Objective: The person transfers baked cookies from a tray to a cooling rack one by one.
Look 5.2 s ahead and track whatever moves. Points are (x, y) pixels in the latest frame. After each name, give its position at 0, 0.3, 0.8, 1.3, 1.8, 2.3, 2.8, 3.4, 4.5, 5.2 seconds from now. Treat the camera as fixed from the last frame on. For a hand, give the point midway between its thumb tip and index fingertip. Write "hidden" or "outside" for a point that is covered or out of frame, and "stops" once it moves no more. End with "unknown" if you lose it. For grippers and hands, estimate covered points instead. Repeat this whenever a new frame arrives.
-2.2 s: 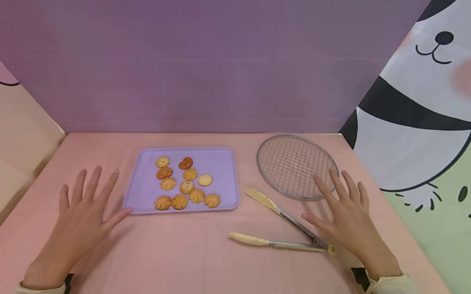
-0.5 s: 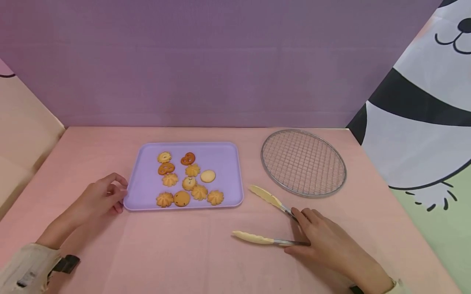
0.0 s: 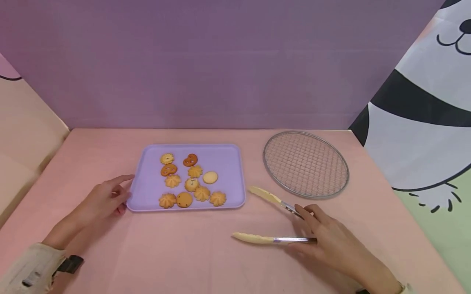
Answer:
metal tongs with yellow tips: (285, 223) (285, 219) (279, 210) (272, 202) (265, 196) (260, 193) (257, 194) (256, 193) (273, 190) (290, 179)
golden flower-shaped cookie: (218, 198) (218, 198) (218, 198) (218, 198) (218, 198) (218, 198) (218, 198) (216, 193) (231, 182) (251, 169)
right hand: (300, 223) (300, 218) (293, 209) (285, 202) (278, 197) (273, 192) (270, 193) (268, 194) (286, 191) (304, 183)

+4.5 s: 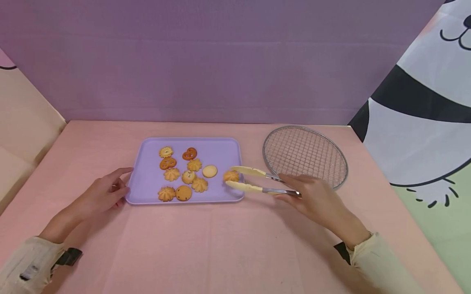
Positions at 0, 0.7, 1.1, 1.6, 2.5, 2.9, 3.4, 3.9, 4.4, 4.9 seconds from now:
metal tongs with yellow tips: (273, 185) (290, 174) (298, 167) (309, 161) (309, 154) (309, 154) (308, 153) (295, 154) (274, 163) (254, 171)
golden flower-shaped cookie: (231, 176) (251, 164) (263, 154) (275, 148) (281, 141) stops
right hand: (285, 186) (303, 178) (313, 172) (321, 165) (321, 159) (320, 159) (318, 159) (306, 159) (286, 168) (267, 174)

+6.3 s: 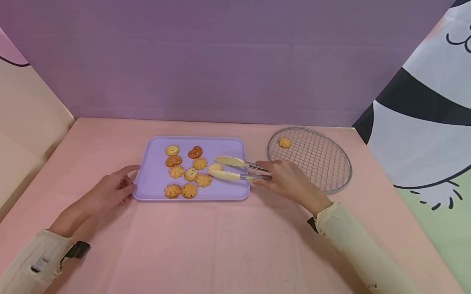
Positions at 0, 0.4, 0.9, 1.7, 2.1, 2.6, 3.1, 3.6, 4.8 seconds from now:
metal tongs with yellow tips: (250, 171) (250, 173) (253, 172) (261, 173) (270, 173) (283, 170) (278, 172) (271, 168) (300, 161)
pale plain round cookie: (216, 168) (215, 168) (218, 168) (223, 168) (230, 166) (241, 166) (238, 167) (238, 166) (260, 151)
right hand: (262, 173) (263, 174) (266, 173) (273, 175) (282, 175) (295, 173) (290, 174) (281, 169) (311, 165)

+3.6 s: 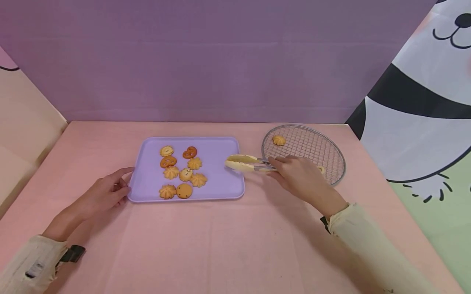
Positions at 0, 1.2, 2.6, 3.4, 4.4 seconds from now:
metal tongs with yellow tips: (265, 166) (294, 158) (332, 149) (334, 149) (289, 164)
pale plain round cookie: (233, 165) (254, 149) (298, 139) stops
right hand: (275, 167) (304, 162) (340, 155) (342, 157) (301, 168)

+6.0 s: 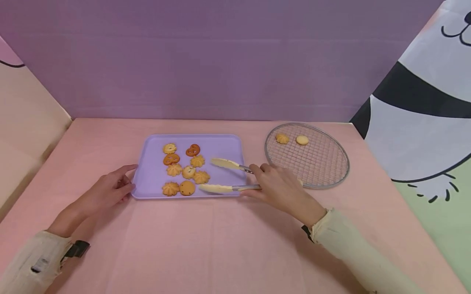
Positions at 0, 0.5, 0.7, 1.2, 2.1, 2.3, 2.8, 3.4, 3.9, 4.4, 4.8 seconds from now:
metal tongs with yellow tips: (244, 179) (240, 179) (238, 180) (236, 181) (253, 181) (257, 181) (270, 181) (290, 173) (307, 160) (317, 149) (321, 143)
golden flower-shaped cookie: (202, 177) (202, 177) (202, 177) (201, 175) (216, 172) (219, 172) (232, 170) (252, 159) (274, 144) (286, 134) (293, 128)
right hand: (257, 183) (250, 183) (247, 182) (245, 182) (261, 184) (266, 183) (277, 183) (296, 177) (314, 164) (324, 157) (327, 149)

